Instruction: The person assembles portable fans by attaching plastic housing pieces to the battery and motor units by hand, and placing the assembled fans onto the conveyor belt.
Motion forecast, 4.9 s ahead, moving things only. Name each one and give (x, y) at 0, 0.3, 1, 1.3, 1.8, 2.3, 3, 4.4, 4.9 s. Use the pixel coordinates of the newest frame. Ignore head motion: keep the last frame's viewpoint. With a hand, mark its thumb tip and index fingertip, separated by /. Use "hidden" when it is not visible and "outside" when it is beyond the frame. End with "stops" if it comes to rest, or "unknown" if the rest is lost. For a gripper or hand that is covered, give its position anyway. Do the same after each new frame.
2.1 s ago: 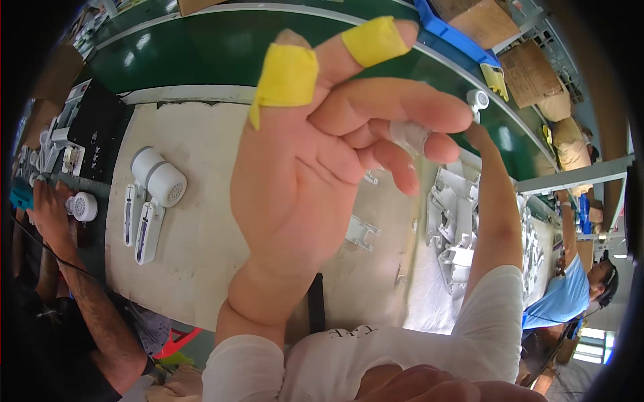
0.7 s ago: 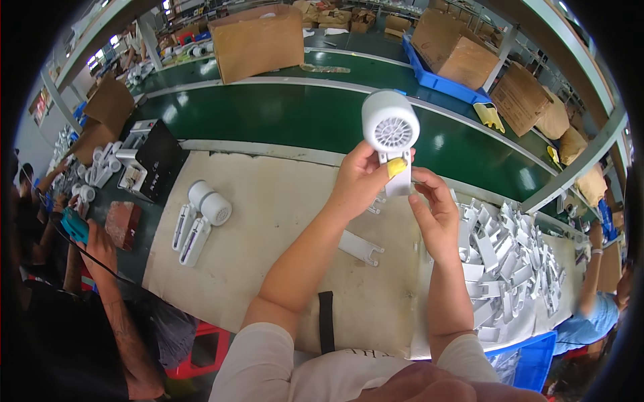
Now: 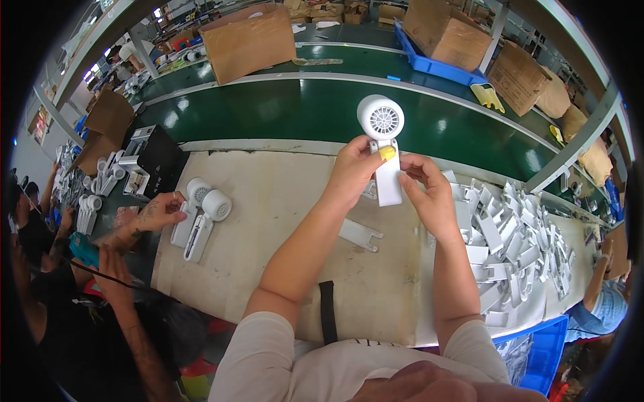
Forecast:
white handheld fan: (384, 143) (375, 159) (192, 196) (180, 204) stops
white plastic handle cover: (360, 235) (360, 235) (360, 235) (360, 235) (373, 234) hidden hidden (379, 187) (366, 193)
white plastic handle cover: (369, 190) (369, 190) (369, 190) (369, 190) (384, 174) hidden hidden (408, 172) (408, 170)
left hand: (389, 151)/(390, 141) (370, 174)/(363, 161) (191, 209)/(178, 193) (211, 183)/(202, 162) (353, 240)/(365, 227) (394, 221)/(395, 193) (394, 237)/(400, 214) (385, 170)/(381, 151) (365, 173)/(370, 165)
right hand: (404, 179)/(404, 160) (403, 180)/(399, 164) (383, 205)/(375, 195) (391, 180)/(385, 175) (388, 187)/(387, 179) (380, 184)/(379, 178) (371, 189)/(372, 182) (405, 172)/(412, 149) (391, 170)/(394, 151)

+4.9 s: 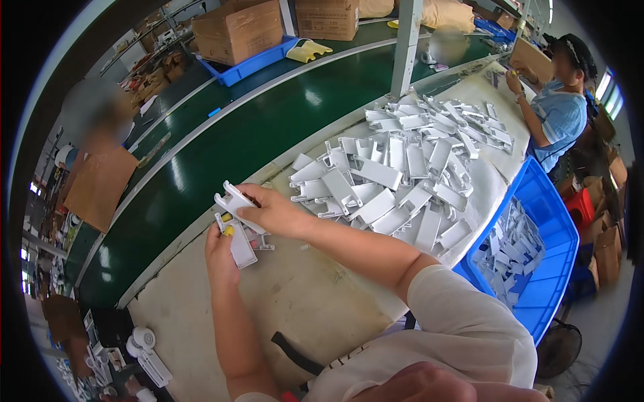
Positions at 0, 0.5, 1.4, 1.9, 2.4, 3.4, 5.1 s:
white plastic handle cover: (238, 244) (225, 249) (188, 247) (185, 234) (215, 254) (234, 252) (241, 256)
white plastic handle cover: (241, 206) (229, 218) (211, 242) (236, 250) (251, 189) (267, 239) (267, 223)
left hand: (229, 227)/(230, 215) (199, 229)/(211, 216) (155, 243)/(173, 222) (154, 244)/(182, 221) (167, 239)/(203, 218) (200, 233)/(235, 224) (202, 233)/(245, 225)
right hand: (238, 212)/(232, 191) (236, 239)/(214, 219) (232, 237)/(222, 231) (236, 226)/(210, 209) (237, 215)/(219, 197) (249, 206)/(239, 194) (262, 190)/(255, 187)

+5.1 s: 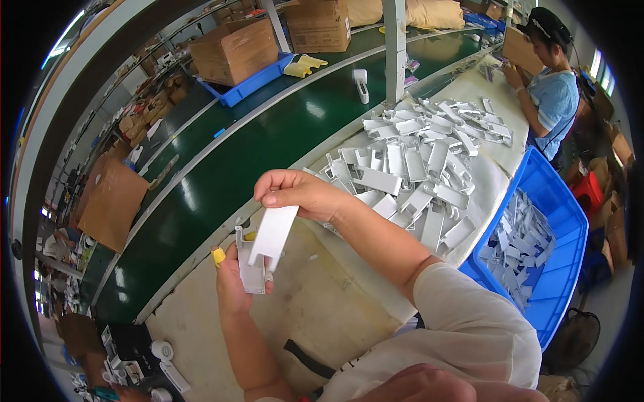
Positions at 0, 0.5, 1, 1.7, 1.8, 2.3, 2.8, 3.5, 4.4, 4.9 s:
white handheld fan: (361, 84) (361, 84) (361, 84) (361, 84) (361, 84) (361, 84) (361, 84) (331, 96) (200, 273) (168, 337)
white plastic handle cover: (251, 265) (259, 264) (221, 233) (238, 268) (255, 238) (281, 276) stops
white plastic handle cover: (273, 233) (266, 224) (255, 202) (262, 218) (276, 190) (318, 246) stops
left hand: (214, 247)/(254, 238) (258, 238)/(261, 228) (249, 224)/(242, 221) (261, 259)/(266, 266) (275, 230)/(277, 237) (287, 321)/(273, 305) (298, 266)/(298, 247) (281, 226)/(281, 214) (205, 277)/(201, 269) (178, 357)/(157, 348)
right hand: (266, 203)/(259, 201) (268, 190)/(262, 190) (254, 181)/(253, 174) (260, 177)/(256, 183) (271, 159)/(275, 161) (274, 235)/(272, 220) (265, 238)/(260, 226) (332, 118)/(329, 108) (318, 172)/(302, 168) (365, 95)/(371, 87)

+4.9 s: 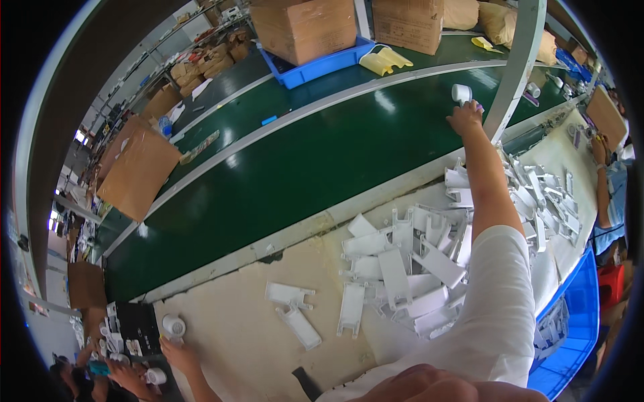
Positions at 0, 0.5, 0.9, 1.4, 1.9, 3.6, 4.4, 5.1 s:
white fan with purple battery: (465, 98) (404, 125) (277, 370) (255, 393) (260, 366) (300, 321) (314, 343) (235, 312)
left hand: (181, 346)/(161, 335) (245, 317)/(236, 299) (305, 304)/(266, 280) (223, 320)/(241, 301) (221, 312)/(231, 292) (301, 309)/(296, 298) (313, 330)/(313, 321) (237, 305)/(248, 282)
right hand: (450, 121)/(458, 112) (401, 111)/(401, 111) (280, 291)/(267, 281) (293, 359)/(269, 297) (302, 332)/(286, 285) (345, 289)/(307, 290) (328, 338)/(301, 309) (364, 308)/(342, 310)

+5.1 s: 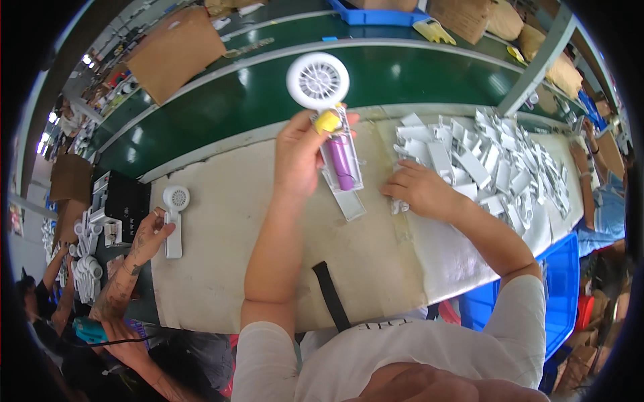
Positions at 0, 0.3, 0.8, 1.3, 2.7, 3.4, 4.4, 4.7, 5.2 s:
white fan with purple battery: (329, 119) (326, 111) (326, 122) (338, 141) (221, 205) (202, 225) stops
white plastic handle cover: (399, 201) (423, 117) (357, 138) hidden hidden hidden hidden hidden hidden
left hand: (328, 118)/(338, 107) (329, 115)/(333, 100) (335, 131)/(334, 110) (350, 144)/(340, 124) (208, 226)/(200, 209) (226, 388)/(180, 391) (232, 364)/(197, 378) (233, 360)/(193, 365) (234, 354)/(191, 347)
right hand: (405, 193)/(386, 189) (414, 121)/(414, 83) (365, 149)/(362, 98) (356, 154)/(369, 99) (344, 171)/(351, 157) (349, 162)/(357, 157) (338, 167)/(350, 163) stops

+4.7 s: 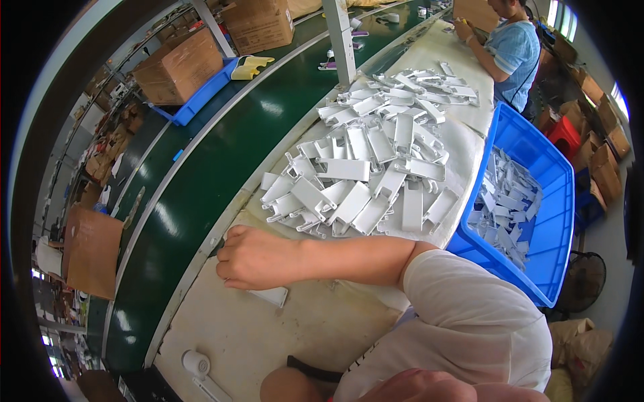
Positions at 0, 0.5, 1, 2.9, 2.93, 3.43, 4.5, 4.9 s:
white fan with purple battery: (329, 62) (329, 62) (329, 62) (315, 80) (311, 81) (168, 247) (224, 243) (224, 242)
left hand: outside outside outside (257, 250)/(252, 236) (257, 247)/(251, 233) (192, 244)/(197, 220) (231, 239)/(234, 230) (244, 244)/(240, 239)
right hand: (233, 285)/(237, 273) (235, 286)/(239, 275) (238, 286)/(241, 276) (308, 95)/(319, 95) (304, 92)/(312, 93) (229, 243)/(202, 183) (258, 186)/(227, 175) (262, 198)/(226, 185)

